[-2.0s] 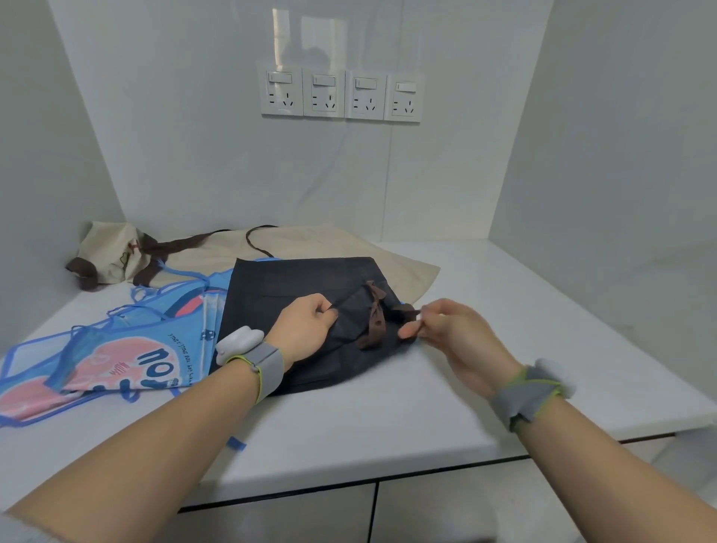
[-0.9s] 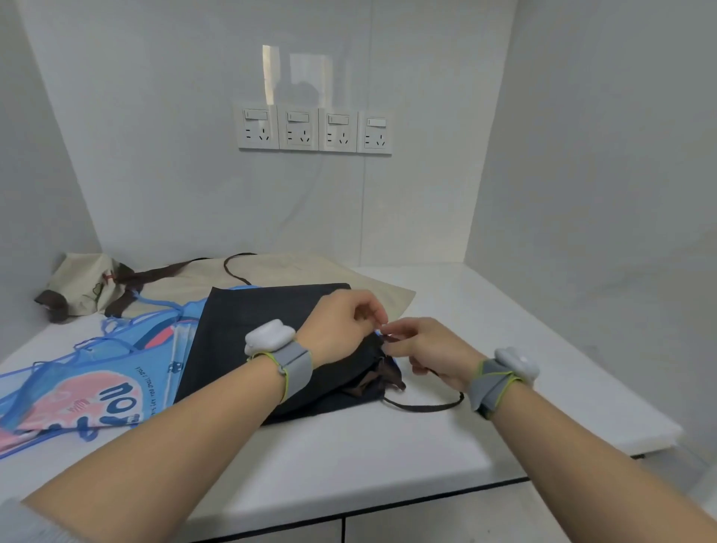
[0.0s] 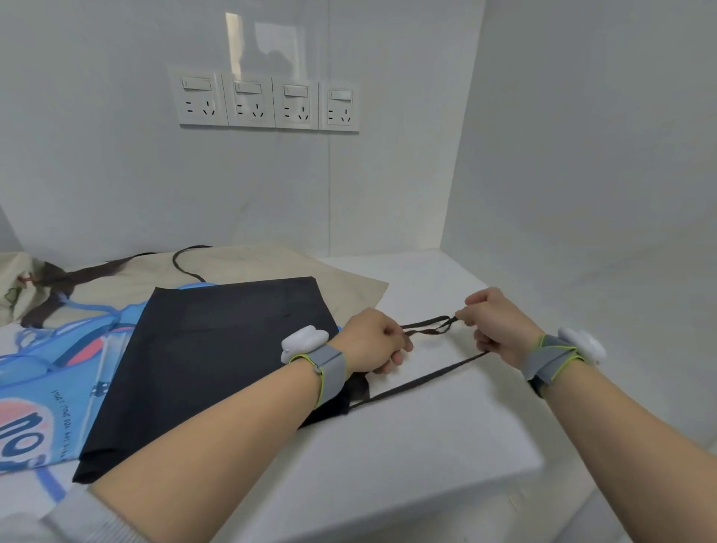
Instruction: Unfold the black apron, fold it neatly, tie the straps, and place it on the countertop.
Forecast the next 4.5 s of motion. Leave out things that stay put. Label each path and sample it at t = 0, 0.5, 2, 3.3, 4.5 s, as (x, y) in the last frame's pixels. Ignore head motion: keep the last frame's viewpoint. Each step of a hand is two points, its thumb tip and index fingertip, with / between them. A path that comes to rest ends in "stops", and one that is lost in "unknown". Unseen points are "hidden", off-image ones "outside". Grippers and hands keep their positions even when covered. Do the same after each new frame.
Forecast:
left hand: (398, 339)/(406, 353) (407, 357)/(403, 372) (403, 355)/(397, 362) (313, 346)/(328, 340) (279, 359)/(303, 375)
right hand: (461, 315)/(465, 307) (357, 281)/(352, 268) (409, 343)/(402, 354) (391, 355)/(384, 361) (394, 368)/(403, 390)

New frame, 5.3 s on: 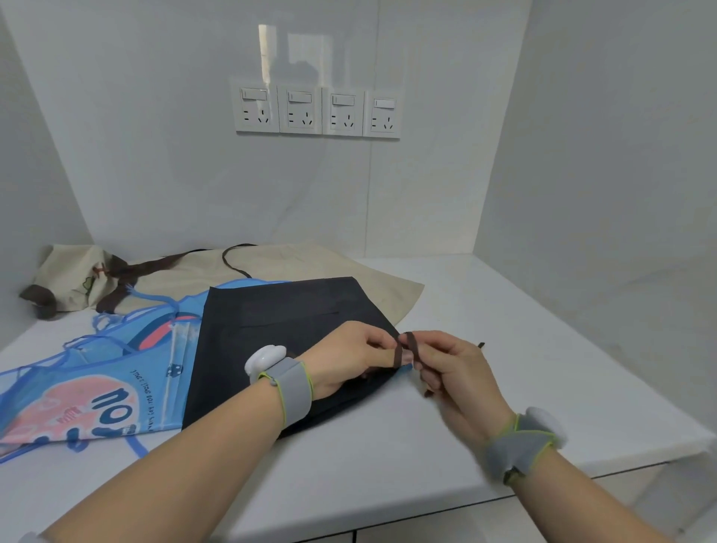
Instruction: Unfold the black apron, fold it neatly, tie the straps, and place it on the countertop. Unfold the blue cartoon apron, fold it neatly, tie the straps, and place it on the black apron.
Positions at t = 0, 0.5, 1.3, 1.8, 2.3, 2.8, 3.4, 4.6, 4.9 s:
black apron with brown straps: (287, 345) (288, 345) (299, 352) (296, 351) (312, 354) (316, 354) (418, 350) (527, 350) (519, 343)
blue cartoon apron: (146, 383) (146, 383) (146, 383) (146, 383) (146, 383) (146, 383) (146, 383) (146, 383) (214, 365)
left hand: (417, 356)/(401, 363) (413, 356)/(395, 371) (340, 326)/(334, 322) (337, 354)/(326, 353) (230, 321)/(230, 324) (216, 335)/(211, 313) (346, 322)/(347, 296) (363, 333)/(364, 317) (220, 369)/(227, 345)
right hand: (411, 347)/(400, 341) (403, 357)/(399, 359) (445, 365)/(446, 374) (446, 369)/(458, 379) (388, 325)/(397, 342) (377, 317)/(383, 315) (494, 323)/(500, 323) (419, 332)/(416, 309) (276, 377)/(272, 337)

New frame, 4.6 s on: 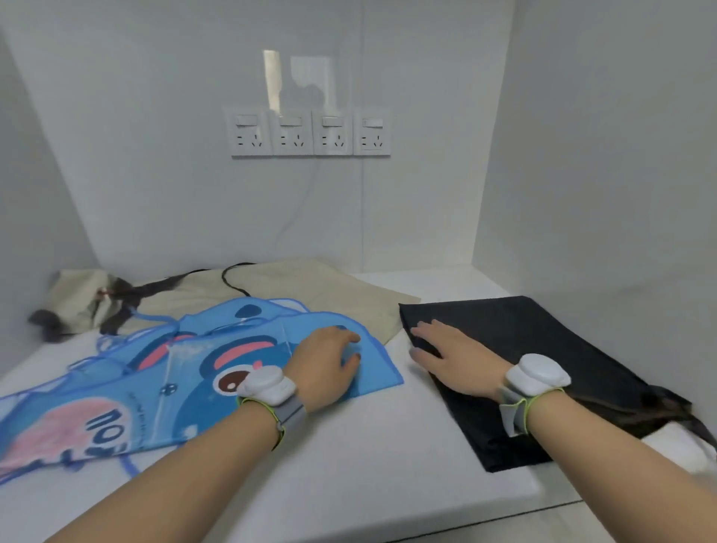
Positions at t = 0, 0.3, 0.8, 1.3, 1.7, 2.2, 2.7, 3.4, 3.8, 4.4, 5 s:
black apron with brown straps: (532, 364) (530, 347) stops
blue cartoon apron: (185, 392) (223, 383) (210, 379) (294, 412) (300, 414) (306, 409) (256, 368) (333, 406) (321, 401) (318, 407) (312, 425)
left hand: (357, 350)/(359, 334) (217, 388)/(225, 365) (197, 399)/(188, 401) (323, 410)/(332, 398) (188, 381)/(205, 369) (172, 398)/(190, 389) (186, 334)/(186, 314) (336, 400)/(335, 380) (285, 425)/(290, 401) (187, 355)/(209, 332) (286, 349)/(287, 335)
right hand: (412, 348)/(411, 325) (271, 396)/(268, 356) (283, 397)/(268, 396) (363, 361)/(348, 352) (261, 370)/(266, 371) (219, 396)/(232, 382) (265, 279)/(265, 275) (437, 355)/(444, 340) (403, 358)/(378, 341) (406, 352)/(385, 325) (358, 332)/(351, 323)

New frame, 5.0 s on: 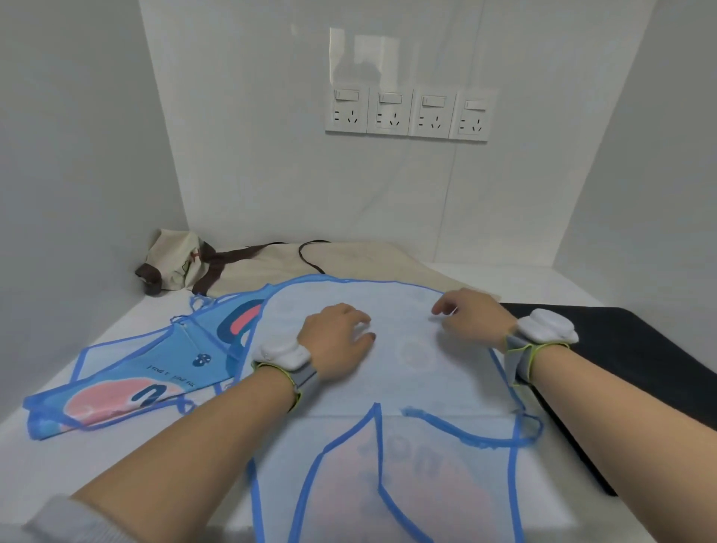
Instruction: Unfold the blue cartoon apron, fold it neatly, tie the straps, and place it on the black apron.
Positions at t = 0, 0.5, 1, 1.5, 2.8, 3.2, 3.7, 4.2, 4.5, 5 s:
blue cartoon apron: (383, 409) (387, 404) (390, 403) (381, 392) (387, 409) (366, 374) (358, 359) (352, 362) (354, 363) (358, 368)
left hand: (372, 331)/(370, 316) (394, 344)/(394, 320) (395, 344)/(395, 319) (386, 339)/(383, 324) (322, 311)/(325, 295) (311, 277)/(312, 278) (314, 281)/(322, 272) (395, 365)/(390, 339) (399, 381)/(395, 360) (370, 400)/(378, 381)
right hand: (444, 322)/(434, 312) (387, 289)/(391, 279) (412, 276)/(417, 275) (433, 256)/(432, 257) (426, 319)/(426, 318) (407, 281)/(407, 283) (399, 283)/(393, 281) (426, 349)/(427, 353) (546, 339)/(544, 340) (413, 415)/(402, 388)

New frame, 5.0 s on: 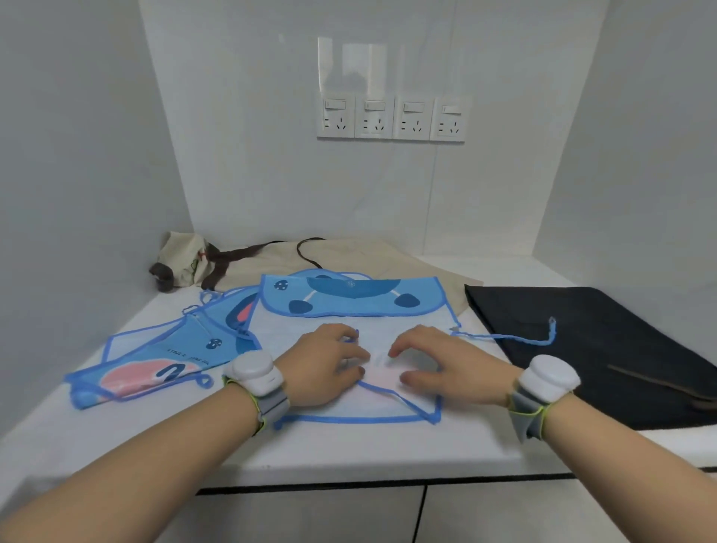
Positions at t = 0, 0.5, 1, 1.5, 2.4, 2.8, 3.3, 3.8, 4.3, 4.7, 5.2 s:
blue cartoon apron: (353, 341) (353, 350) (356, 340) (369, 329) (366, 335) (366, 335) (390, 332) (428, 334) (425, 329) (433, 332) (387, 335)
left hand: (364, 367)/(371, 353) (335, 429)/(347, 400) (336, 343)/(338, 341) (306, 316)/(301, 305) (419, 344)/(415, 319) (418, 343)/(414, 313) (416, 337)/(416, 312) (430, 351)/(432, 323) (439, 350)/(447, 317) (425, 325)/(430, 314) (298, 322)/(314, 311)
right hand: (401, 376)/(391, 355) (389, 444)/(373, 389) (421, 372)/(422, 367) (422, 285)/(430, 279) (487, 312)/(487, 317) (462, 311)/(473, 321) (479, 307)/(493, 311) (521, 292)/(528, 294) (491, 253)/(490, 247) (504, 253)/(503, 251) (369, 313)/(365, 308)

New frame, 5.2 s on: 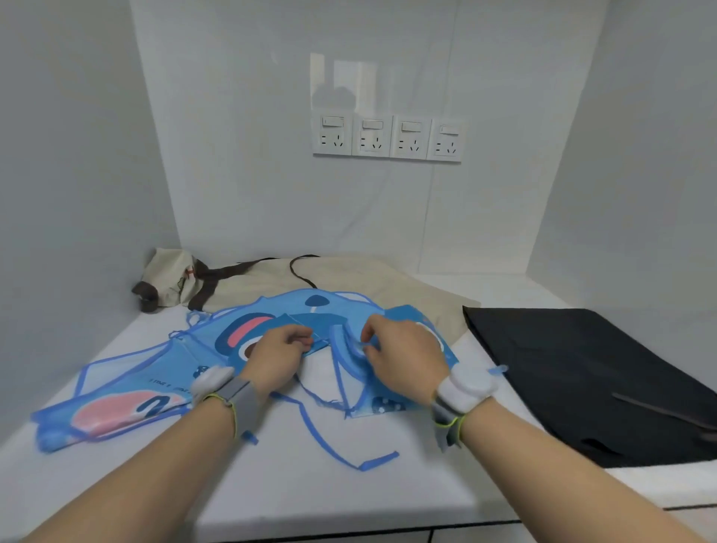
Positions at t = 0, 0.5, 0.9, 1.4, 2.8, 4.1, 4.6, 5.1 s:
blue cartoon apron: (390, 364) (379, 368) (391, 371) (384, 313) (295, 386) (276, 370) (289, 377) (285, 377)
left hand: (294, 347)/(311, 335) (313, 336)/(321, 323) (388, 326)/(379, 306) (381, 244)/(374, 251) (324, 331)/(332, 319) (394, 381)/(394, 368) (406, 371)/(410, 366) (403, 378)/(398, 366)
right hand: (370, 340)/(366, 335) (377, 343)/(376, 358) (423, 353)/(441, 360) (423, 250)/(427, 254) (478, 320)/(471, 321) (425, 374)/(421, 375) (421, 344)/(421, 367) (404, 365)/(399, 363)

